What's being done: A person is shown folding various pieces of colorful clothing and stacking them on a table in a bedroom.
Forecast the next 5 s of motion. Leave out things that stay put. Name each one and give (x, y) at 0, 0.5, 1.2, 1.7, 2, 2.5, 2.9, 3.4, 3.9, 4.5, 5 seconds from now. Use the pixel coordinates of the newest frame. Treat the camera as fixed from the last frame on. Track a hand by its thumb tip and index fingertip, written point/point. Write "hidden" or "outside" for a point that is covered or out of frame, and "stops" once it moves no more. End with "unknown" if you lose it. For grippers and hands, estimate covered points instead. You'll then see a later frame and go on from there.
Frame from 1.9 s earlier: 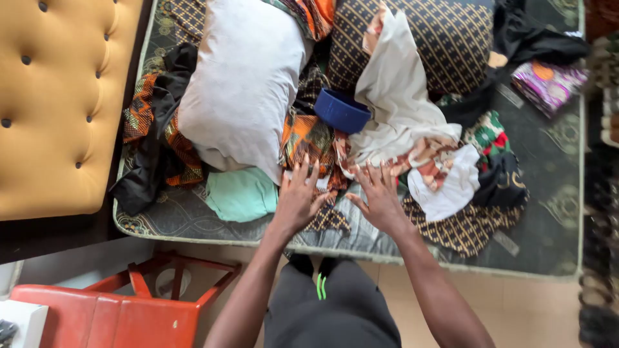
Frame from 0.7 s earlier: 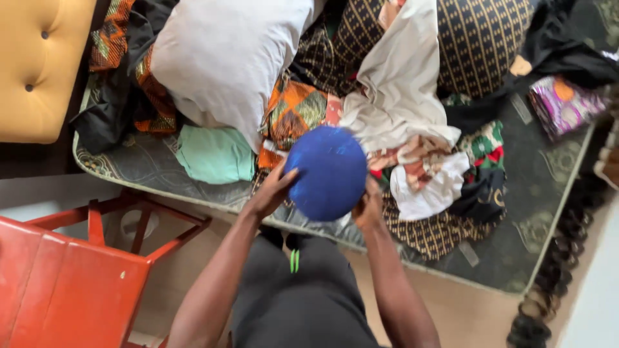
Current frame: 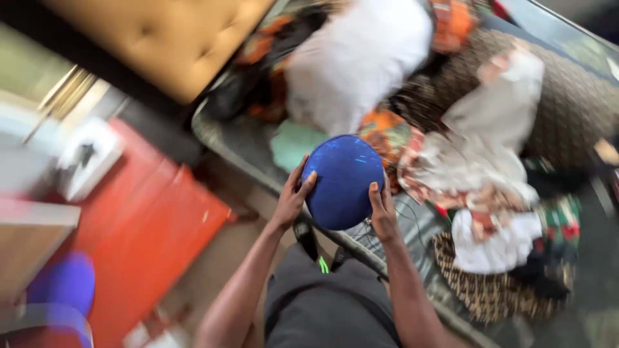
round blue cap: (342, 182) (216, 255) outside outside outside outside outside stops
left hand: (314, 175)/(307, 153) (174, 313)/(151, 284) outside outside outside outside outside outside outside outside outside
right hand: (375, 185)/(379, 164) (210, 269)/(205, 241) outside outside outside outside outside outside/(21, 333) outside outside outside

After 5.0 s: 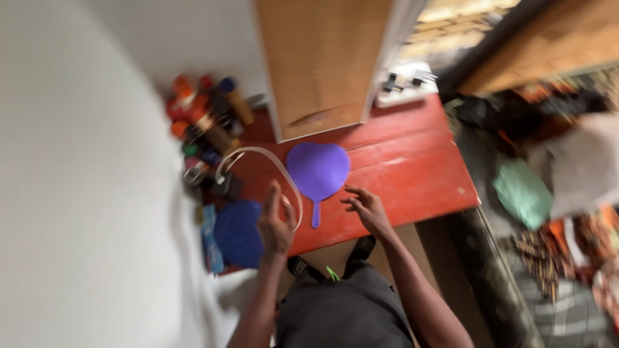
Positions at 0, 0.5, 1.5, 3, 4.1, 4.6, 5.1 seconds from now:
folded mint green garment: (523, 192) (523, 192) (523, 192) (598, 197) (516, 210) (378, 202) (349, 194)
left hand: (285, 199)/(276, 183) (471, 249)/(472, 217) outside outside/(608, 170) (532, 206)/(509, 188) (373, 210)/(357, 198) (335, 205)/(316, 193)
right hand: (352, 200)/(345, 189) (561, 290)/(574, 277) outside outside (559, 204)/(531, 200) (400, 196)/(390, 187) (371, 197)/(364, 184)

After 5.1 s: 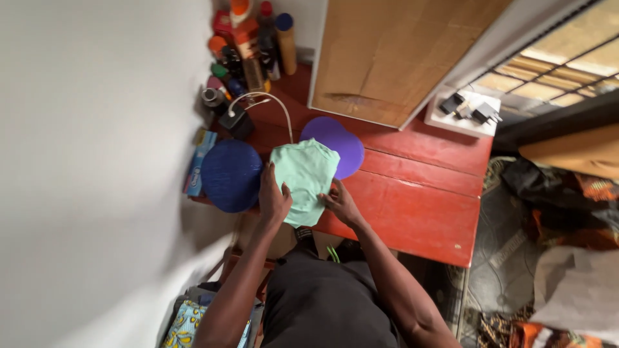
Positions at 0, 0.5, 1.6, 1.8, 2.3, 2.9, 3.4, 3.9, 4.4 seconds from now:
folded mint green garment: (304, 180) (297, 175) (441, 171) hidden hidden hidden hidden hidden hidden
black shirt with orange print: (563, 201) (563, 201) (563, 201) (563, 201) (563, 201) (542, 245) (507, 315) (562, 308) outside
left hand: (284, 183)/(271, 162) (305, 200)/(295, 172) (540, 297)/(560, 286) (554, 273)/(567, 262) (547, 221)/(548, 214) (544, 232)/(539, 219) (525, 273)/(524, 275) outside outside
right hand: (321, 194)/(325, 178) (316, 199)/(314, 176) outside (577, 329)/(596, 333) (580, 246)/(576, 246) (586, 272)/(573, 273) outside outside outside

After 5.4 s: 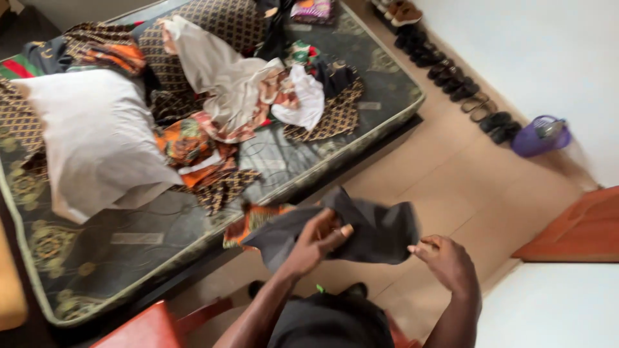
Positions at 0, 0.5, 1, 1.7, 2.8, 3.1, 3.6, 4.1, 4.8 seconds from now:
black shirt with orange print: (324, 230) (436, 221) (475, 176) (503, 68) outside outside outside outside outside
left hand: (345, 231)/(346, 223) (424, 204)/(434, 192) (435, 146)/(431, 143) (490, 20)/(487, 14) outside outside outside outside outside
right hand: (410, 245)/(425, 251) (471, 209)/(475, 203) (548, 120)/(552, 112) (578, 19)/(580, 14) outside outside outside outside outside

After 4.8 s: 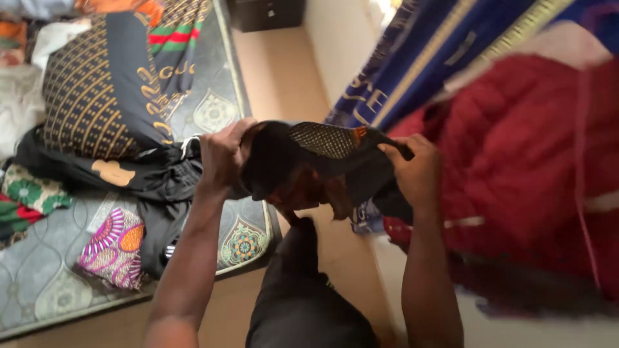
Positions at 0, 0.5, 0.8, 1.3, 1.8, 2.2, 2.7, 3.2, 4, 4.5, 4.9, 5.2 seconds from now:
black shirt with orange print: (324, 169) (339, 81) (319, 36) outside outside outside outside outside outside outside outside outside
left hand: (254, 127)/(255, 123) (247, 59)/(239, 78) (235, 32)/(237, 55) outside outside outside outside outside outside outside outside outside
right hand: (383, 146)/(392, 141) (386, 14)/(387, 3) outside outside outside outside outside outside outside outside outside outside

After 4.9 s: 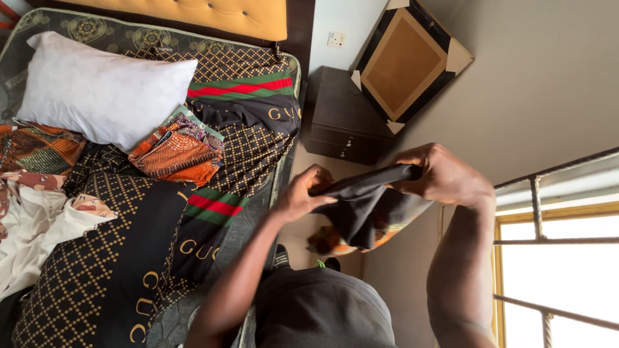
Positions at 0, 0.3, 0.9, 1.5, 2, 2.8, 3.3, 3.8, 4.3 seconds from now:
black shirt with orange print: (368, 208) (386, 204) (385, 200) (369, 214) (351, 201) (349, 184) (358, 191) (342, 180) (337, 179)
left hand: (336, 204)/(333, 182) (340, 210)/(331, 200) (327, 201)/(325, 198) (356, 201)/(362, 182) (352, 175)/(357, 178) (350, 183)/(357, 179) (281, 143)/(285, 138) (279, 138)/(275, 134) (284, 142)/(278, 133)
right hand: (390, 190)/(385, 172) (411, 188)/(403, 172) (421, 187)/(420, 172) (385, 174)/(386, 170) (403, 193)/(396, 191) (362, 192)/(356, 189) (449, 180)/(447, 175) (451, 156)/(451, 156) (444, 164)/(456, 170)

